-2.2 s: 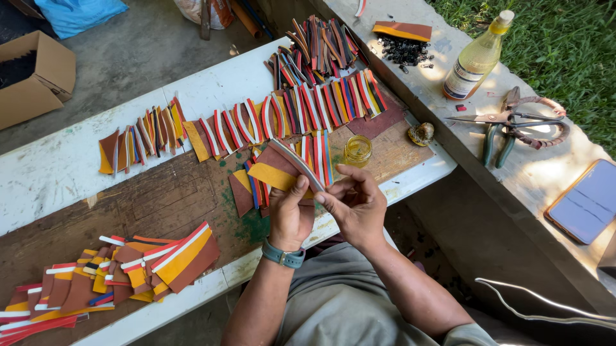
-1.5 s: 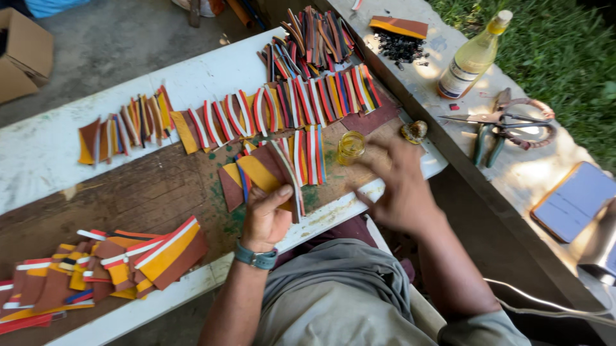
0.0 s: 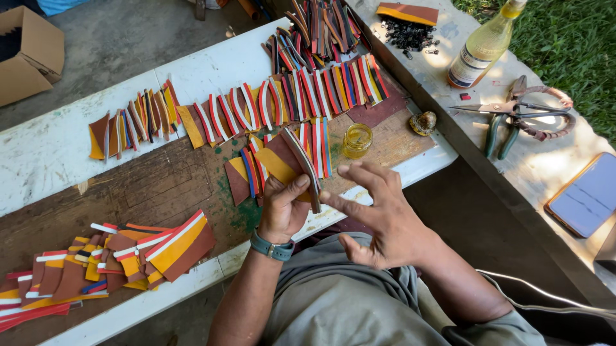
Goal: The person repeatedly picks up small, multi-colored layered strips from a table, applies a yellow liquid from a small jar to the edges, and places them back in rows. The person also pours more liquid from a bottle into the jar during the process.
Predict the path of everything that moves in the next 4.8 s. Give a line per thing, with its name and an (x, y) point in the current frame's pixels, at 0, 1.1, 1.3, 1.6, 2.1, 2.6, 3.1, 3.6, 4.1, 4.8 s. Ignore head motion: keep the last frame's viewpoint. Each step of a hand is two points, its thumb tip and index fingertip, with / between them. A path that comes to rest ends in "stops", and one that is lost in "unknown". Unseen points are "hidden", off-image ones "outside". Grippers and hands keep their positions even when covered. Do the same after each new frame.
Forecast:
yellow and brown layered strip with white edge: (290, 167) (297, 171) (297, 173) (296, 170) (264, 170) (278, 167) (293, 173) (290, 170) stops
left hand: (303, 175)/(306, 162) (306, 186)/(309, 164) (306, 187)/(310, 167) (306, 184)/(308, 163) (279, 182)/(277, 160) (289, 181)/(289, 161) (303, 188)/(306, 173) (300, 185)/(300, 163) stops
right hand: (341, 242)/(326, 200) (339, 224)/(326, 186) (341, 222)/(326, 187) (340, 254)/(322, 219) (377, 161)/(360, 134) (380, 181)/(363, 157) (345, 220)/(326, 192) (343, 249)/(324, 217) (345, 254)/(328, 218) (327, 217)/(336, 183)

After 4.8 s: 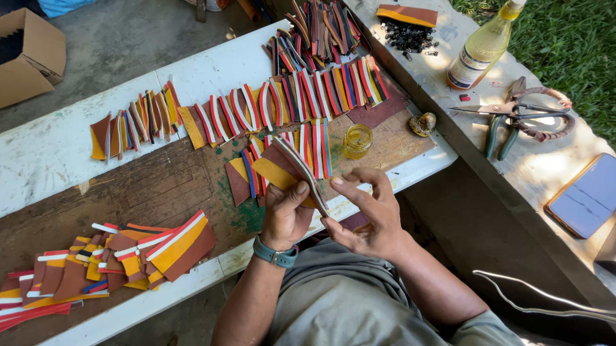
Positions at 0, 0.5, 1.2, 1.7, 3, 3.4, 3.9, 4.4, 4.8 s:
yellow and brown layered strip with white edge: (288, 173) (289, 171) (299, 194) (305, 206) (227, 175) stops
yellow and brown layered strip with grey and orange edge: (100, 138) (100, 138) (100, 138) (100, 138) (100, 138) (100, 138) (100, 138) (71, 123) (122, 122)
left hand: (305, 183)/(304, 164) (301, 183)/(300, 162) (306, 207)/(313, 189) (309, 218)/(316, 200) (224, 173)/(219, 171) (214, 174)/(178, 159) (75, 150)/(68, 151) (80, 142)/(72, 141) (104, 137)/(107, 140)
right hand: (327, 216)/(336, 182) (319, 245)/(325, 219) (342, 240)/(328, 200) (335, 215)/(321, 177) (371, 182)/(374, 147) (364, 181)/(365, 150) (356, 175)/(361, 146) (344, 170)/(352, 144) (330, 167)/(335, 133)

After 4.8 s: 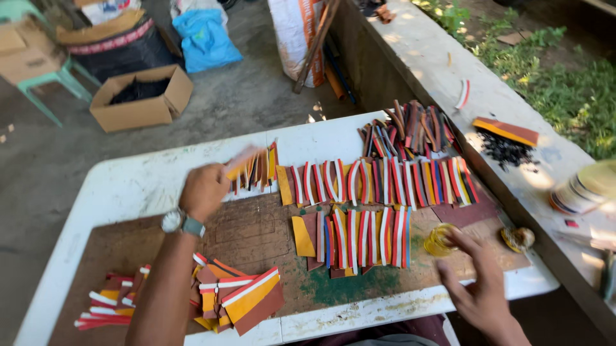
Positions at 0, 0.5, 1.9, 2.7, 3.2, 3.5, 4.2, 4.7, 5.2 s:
yellow and brown layered strip with grey and orange edge: (241, 162) (413, 245) (405, 244) (404, 262) (406, 266) (410, 266) (415, 271) (410, 259) (405, 263)
left hand: (224, 172)/(225, 175) (411, 240)/(400, 209) (417, 249)/(407, 229) (412, 254)/(406, 234) (406, 253)/(401, 238) (406, 254)/(399, 238) (413, 257)/(406, 239) (405, 247)/(394, 231) (396, 246)/(394, 233)
right hand: (438, 263)/(453, 230) (432, 255)/(461, 205) (444, 268)/(469, 244) (479, 260)/(474, 228) (482, 258)/(462, 235) (511, 282)/(509, 246) (432, 280)/(451, 241) (427, 294)/(451, 244) (426, 303)/(449, 258)

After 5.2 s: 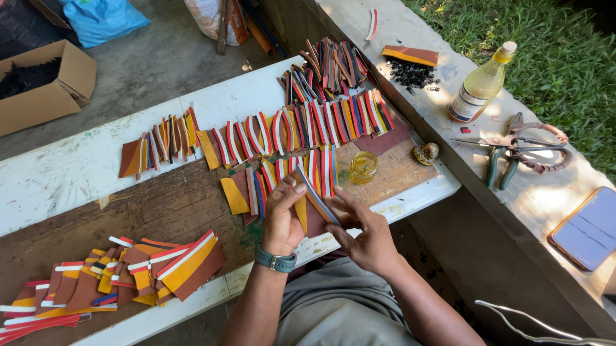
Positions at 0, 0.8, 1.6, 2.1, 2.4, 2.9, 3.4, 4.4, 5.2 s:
yellow and brown layered strip with grey and orange edge: (313, 202) (307, 240) (308, 245) (310, 241) (314, 210) (315, 208) (313, 221) (323, 226) (319, 222)
left hand: (301, 189)/(299, 179) (307, 214)/(304, 197) (305, 214)/(301, 196) (307, 210)/(302, 193) (305, 195)/(294, 182) (309, 197)/(293, 178) (314, 216)/(311, 203) (324, 220)/(327, 204) (319, 217)/(322, 197)
right hand: (328, 229)/(338, 185) (334, 225)/(322, 183) (330, 240)/(318, 201) (334, 234)/(322, 195) (316, 244)/(335, 191) (328, 224)/(348, 180) (370, 191)/(369, 162) (372, 260)/(350, 229) (351, 246)/(343, 207)

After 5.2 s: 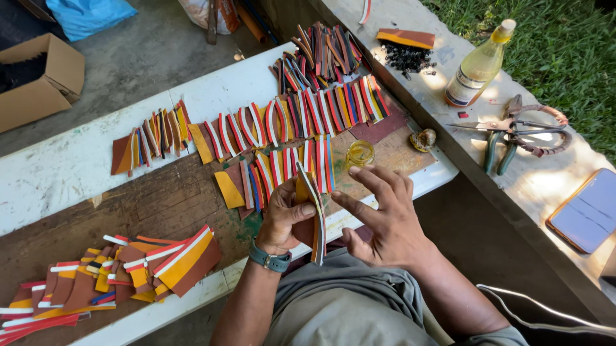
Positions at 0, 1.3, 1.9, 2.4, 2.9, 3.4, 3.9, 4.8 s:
yellow and brown layered strip with grey and orange edge: (310, 211) (294, 188) (292, 193) (297, 188) (305, 184) (294, 181) (287, 184) (287, 187)
left hand: (310, 207)/(312, 186) (297, 186)/(289, 170) (300, 207)/(299, 194) (301, 202)/(302, 190) (312, 201)/(312, 186) (309, 192)/(304, 177) (301, 196)/(298, 180) (298, 200)/(295, 179)
right hand: (342, 234)/(333, 196) (327, 226)/(335, 183) (368, 181)/(354, 162) (375, 204)/(363, 178) (343, 245)/(326, 209) (334, 214)/(345, 182) (336, 250)/(342, 229) (346, 277)/(329, 242)

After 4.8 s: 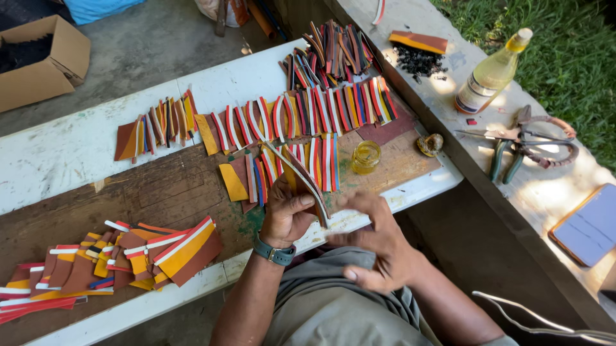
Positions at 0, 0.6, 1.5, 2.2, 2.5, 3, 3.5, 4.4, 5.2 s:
yellow and brown layered strip with grey and orange edge: (297, 183) (289, 185) (188, 151) (203, 149) (209, 146) stops
brown layered strip with red and orange edge: (126, 140) (126, 140) (126, 140) (126, 140) (126, 140) (126, 140) (131, 136) (274, 176) (281, 176)
left hand: (308, 196)/(307, 174) (297, 200)/(295, 172) (191, 158)/(190, 148) (204, 154)/(202, 146) (211, 153)/(199, 150) (127, 148)/(120, 149) (140, 154)/(134, 150) (257, 172)/(261, 162) (284, 176)/(276, 160)
right hand: (353, 275)/(338, 240) (340, 265)/(332, 234) (328, 231)/(328, 198) (325, 227)/(323, 199) (326, 224)/(323, 196) (328, 223)/(328, 195) (309, 218)/(309, 189) (289, 168)/(311, 121) (353, 177)/(359, 144)

